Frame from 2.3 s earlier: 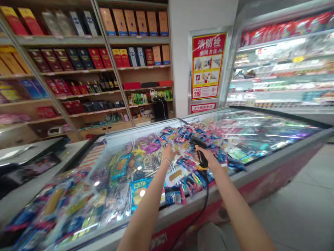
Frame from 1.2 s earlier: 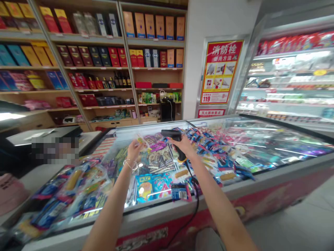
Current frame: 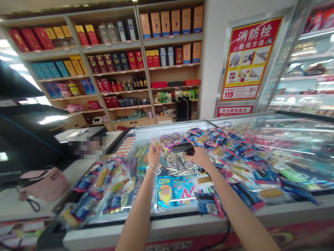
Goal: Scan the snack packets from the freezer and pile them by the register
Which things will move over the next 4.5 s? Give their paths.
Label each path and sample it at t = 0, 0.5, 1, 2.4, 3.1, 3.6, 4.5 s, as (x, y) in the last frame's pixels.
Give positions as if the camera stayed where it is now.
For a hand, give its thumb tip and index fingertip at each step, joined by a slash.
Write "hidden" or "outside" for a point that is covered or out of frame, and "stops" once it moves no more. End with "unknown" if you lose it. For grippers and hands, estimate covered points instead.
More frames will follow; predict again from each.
black and yellow barcode scanner: (187, 150) (187, 151) (138, 167) (139, 170) (213, 146) (228, 153) (226, 155)
clear packet with yellow snack: (159, 146) (134, 149) (90, 169) (99, 171) hidden hidden hidden
clear packet with tan snack bar: (204, 180) (204, 180) (204, 180) (204, 180) (204, 180) (204, 180) (194, 167)
left hand: (159, 144)/(157, 143) (138, 151)/(124, 141) (92, 172)/(84, 164) (98, 170)/(98, 168) (169, 145)/(165, 142) (208, 170)/(203, 162) (188, 158)/(192, 154)
right hand: (184, 154)/(189, 156) (177, 155)/(183, 156) (128, 169)/(133, 169) (130, 169)/(134, 169) (203, 142)/(206, 144) (220, 148)/(223, 152) (218, 151)/(221, 154)

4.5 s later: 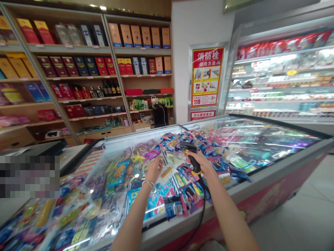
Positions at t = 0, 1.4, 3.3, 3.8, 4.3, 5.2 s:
black and yellow barcode scanner: (192, 155) (188, 156) (184, 158) (183, 157) (186, 154) (177, 157)
clear packet with tan snack bar: (166, 172) (161, 157) (158, 159) (159, 158) stops
left hand: (161, 165)/(164, 159) (162, 160)/(161, 151) (163, 157)/(161, 156) (164, 158)/(160, 155) (162, 158)/(159, 152) (159, 156)/(157, 151)
right hand: (186, 153)/(188, 155) (181, 154)/(186, 157) (178, 160)/(182, 162) (177, 160)/(181, 161) (179, 155)/(182, 158) (173, 162)/(173, 159)

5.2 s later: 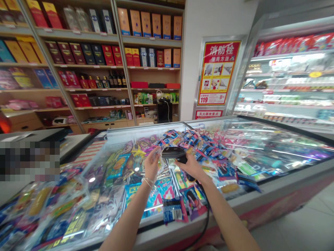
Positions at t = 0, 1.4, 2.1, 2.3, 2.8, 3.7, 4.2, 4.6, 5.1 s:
black and yellow barcode scanner: (180, 157) (197, 147) (103, 179) (95, 180) (102, 182) (110, 181) (167, 161) (206, 162) (212, 168)
clear packet with tan snack bar: (157, 155) (150, 157) (33, 185) (42, 182) (49, 177) hidden hidden hidden hidden
left hand: (160, 154)/(159, 148) (149, 150)/(148, 144) (30, 185)/(38, 171) (29, 178)/(44, 170) (53, 170)/(35, 172) (53, 166)/(57, 162) (122, 151)/(116, 141) (178, 157)/(173, 143) (191, 176)/(184, 161)
right hand: (175, 162)/(176, 158) (185, 148)/(190, 146) (84, 183)/(99, 176) (80, 186)/(90, 181) (96, 182)/(98, 180) (102, 178)/(101, 180) (159, 156)/(160, 157) (198, 154)/(200, 157) (208, 159)/(206, 164)

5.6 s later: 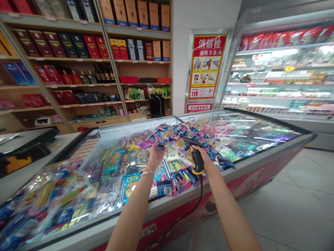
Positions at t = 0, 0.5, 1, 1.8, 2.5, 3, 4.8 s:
black and yellow barcode scanner: (196, 153) (178, 151) (175, 154) (111, 169) (113, 173) (112, 172) (174, 142)
blue and pink snack packet: (160, 143) (155, 142) (156, 146) (42, 174) (28, 194) (31, 189) hidden
left hand: (158, 140)/(164, 140) (150, 140)/(158, 139) (154, 142)/(160, 143) (50, 171)/(42, 164) (34, 190)/(28, 184) (32, 190)/(35, 183) (152, 140)/(148, 135)
right hand: (192, 145)/(192, 151) (170, 148)/(172, 150) (167, 150)/(170, 152) (102, 165)/(105, 166) (108, 167)/(107, 174) (107, 167)/(106, 173) (169, 137)/(170, 141)

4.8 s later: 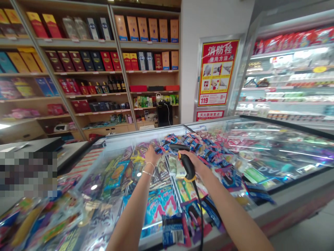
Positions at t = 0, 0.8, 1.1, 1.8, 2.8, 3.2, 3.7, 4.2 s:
black and yellow barcode scanner: (185, 159) (183, 159) (183, 159) (186, 157) (120, 190) (121, 193) (120, 193) (144, 163)
blue and pink snack packet: (158, 150) (162, 144) (162, 145) (160, 146) (71, 182) (81, 180) stops
left hand: (159, 154)/(154, 147) (156, 151)/(160, 136) (156, 151)/(159, 136) (154, 150)/(158, 139) (77, 179)/(63, 178) (83, 183)/(79, 181) (83, 183)/(80, 181) (93, 169)/(92, 165)
right hand: (179, 152)/(180, 157) (176, 154)/(178, 156) (176, 155)/(179, 156) (179, 150)/(180, 155) (111, 184)/(110, 191) (112, 187)/(112, 194) (111, 187)/(111, 195) (135, 156)/(135, 163)

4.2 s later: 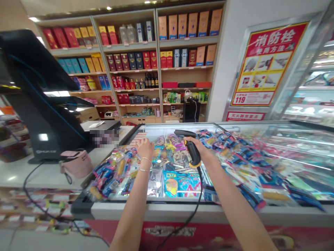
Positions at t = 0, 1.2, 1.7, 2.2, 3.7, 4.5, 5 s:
black and yellow barcode scanner: (192, 145) (222, 152) (223, 152) (222, 153) (215, 145) (165, 162) (164, 163)
blue and pink snack packet: hidden (201, 140) (196, 137) (200, 138) (157, 130) (117, 154) (123, 153)
left hand: (150, 143)/(148, 141) (203, 144)/(202, 137) (195, 141)/(195, 134) (196, 143)/(200, 135) (157, 138)/(152, 127) (130, 147)/(123, 141) (131, 151)/(126, 151)
right hand: (184, 139)/(185, 144) (216, 146)/(217, 151) (217, 146)/(218, 151) (215, 147)/(217, 152) (207, 137)/(208, 142) (160, 156)/(160, 161) (159, 156)/(159, 162)

